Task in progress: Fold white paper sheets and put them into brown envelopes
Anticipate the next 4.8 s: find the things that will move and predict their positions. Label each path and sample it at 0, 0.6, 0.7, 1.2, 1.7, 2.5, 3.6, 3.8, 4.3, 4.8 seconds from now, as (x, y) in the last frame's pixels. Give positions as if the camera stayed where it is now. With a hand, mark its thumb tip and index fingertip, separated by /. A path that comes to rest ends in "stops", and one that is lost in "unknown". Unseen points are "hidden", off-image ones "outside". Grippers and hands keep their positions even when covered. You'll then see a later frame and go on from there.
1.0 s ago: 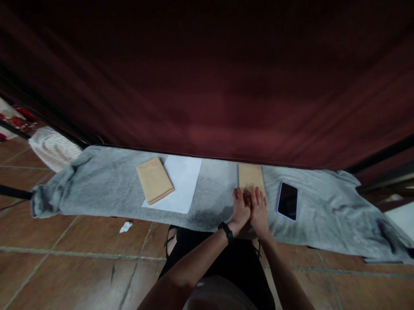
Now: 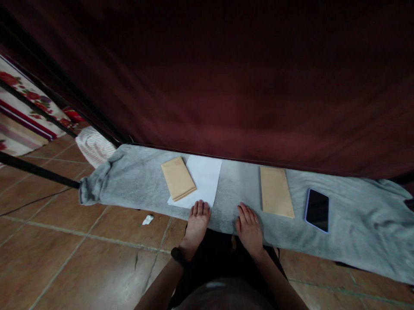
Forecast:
white paper sheet: (199, 181) (199, 181) (199, 180) (212, 191) (235, 198) stops
left hand: (205, 214)/(207, 205) (201, 205)/(199, 209) (200, 204)/(196, 210) (227, 217)/(231, 214) (246, 235)/(249, 223) (216, 216)/(219, 205) (242, 208)/(238, 194) (241, 208)/(238, 194) (242, 208)/(238, 194) (236, 194)/(237, 185)
right hand: (239, 220)/(237, 207) (239, 221)/(237, 208) (239, 221)/(237, 208) (246, 212)/(241, 204) (254, 215)/(251, 210) (260, 219)/(262, 206) (260, 192)/(266, 179) (262, 193)/(269, 180) (265, 192)/(273, 180) (239, 200)/(238, 190)

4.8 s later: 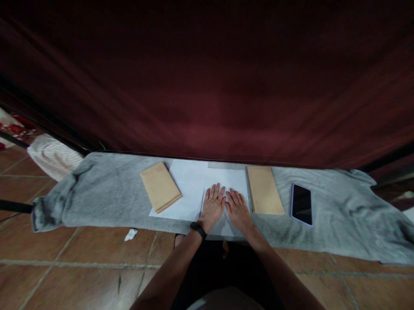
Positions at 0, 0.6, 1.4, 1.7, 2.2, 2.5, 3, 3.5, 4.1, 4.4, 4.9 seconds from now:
left hand: (224, 198)/(225, 187) (224, 178)/(225, 170) (217, 189)/(214, 180) (214, 186)/(211, 177) (222, 221)/(220, 206) (221, 231)/(221, 215) (219, 233)/(225, 221) (230, 233)/(229, 216) (221, 236)/(217, 218) (226, 238)/(228, 221) (226, 214)/(227, 200)
right hand: (228, 204)/(226, 193) (229, 178)/(231, 169) (224, 193)/(224, 183) (226, 199)/(227, 189) (225, 207)/(225, 195) (231, 224)/(232, 209) (238, 234)/(236, 219) (232, 231)/(228, 215) (241, 237)/(244, 219) (233, 240)/(233, 222) (234, 222)/(235, 206)

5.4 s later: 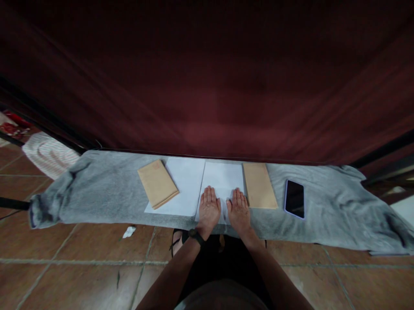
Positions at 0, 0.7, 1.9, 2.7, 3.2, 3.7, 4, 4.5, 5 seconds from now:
white paper sheet: (223, 191) (223, 191) (223, 191) (223, 191) (223, 191) (223, 202) (223, 207) stops
left hand: (217, 200)/(213, 188) (219, 180)/(216, 172) (218, 212)/(218, 199) (209, 227)/(213, 215) (206, 223)/(216, 215) (201, 238)/(211, 230) (196, 236)/(207, 231) (201, 226)/(203, 223) (200, 224)/(202, 222)
right hand: (229, 203)/(235, 191) (227, 179)/(231, 171) (219, 184)/(222, 174) (234, 229)/(237, 212) (235, 228)/(234, 214) (246, 235)/(236, 229) (247, 242)/(237, 235) (248, 229)/(244, 228) (247, 225)/(244, 225)

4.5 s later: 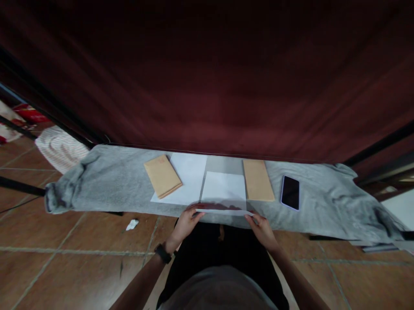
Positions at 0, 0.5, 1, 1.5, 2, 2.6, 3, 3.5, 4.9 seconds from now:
left hand: (203, 213)/(205, 211) (202, 211)/(204, 210) (203, 198)/(201, 200) (205, 192)/(202, 193) (205, 188)/(203, 190) (206, 188)/(204, 188) (205, 188)/(203, 187) (226, 196)/(224, 186) (222, 192)/(220, 182)
right hand: (246, 217)/(242, 217) (245, 213)/(242, 214) (242, 202)/(244, 204) (240, 195)/(244, 193) (238, 192)/(242, 184) (224, 196)/(226, 187) (223, 198)/(226, 187) (226, 199)/(226, 188) (228, 199)/(229, 189)

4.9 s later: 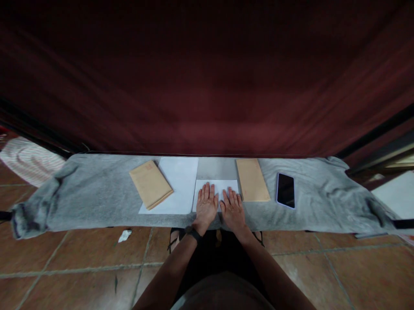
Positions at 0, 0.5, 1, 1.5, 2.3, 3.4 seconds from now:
left hand: (216, 197)/(214, 186) (216, 192)/(211, 181) (214, 204)/(212, 192) (212, 211)/(212, 197) (214, 209)/(212, 194) (209, 210)/(206, 198)
right hand: (222, 204)/(223, 192) (222, 203)/(223, 192) (222, 203)/(224, 192) (215, 211)/(217, 197) (226, 214)/(228, 199) (221, 198)/(225, 186)

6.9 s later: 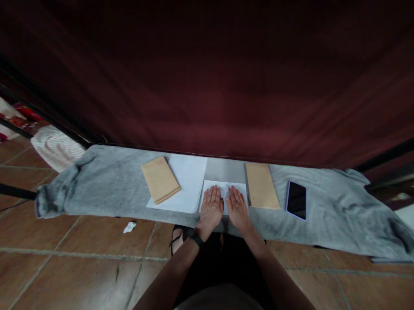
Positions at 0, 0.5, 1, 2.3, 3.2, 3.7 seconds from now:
left hand: (220, 200)/(219, 189) (218, 196)/(215, 184) (218, 196)/(215, 184) (223, 200)/(225, 189) (223, 200)/(223, 188) (220, 210)/(220, 197)
right hand: (228, 200)/(228, 190) (227, 195)/(234, 185) (227, 212)/(230, 200) (225, 199)/(225, 188) (228, 194)/(234, 184) (228, 194)/(235, 184)

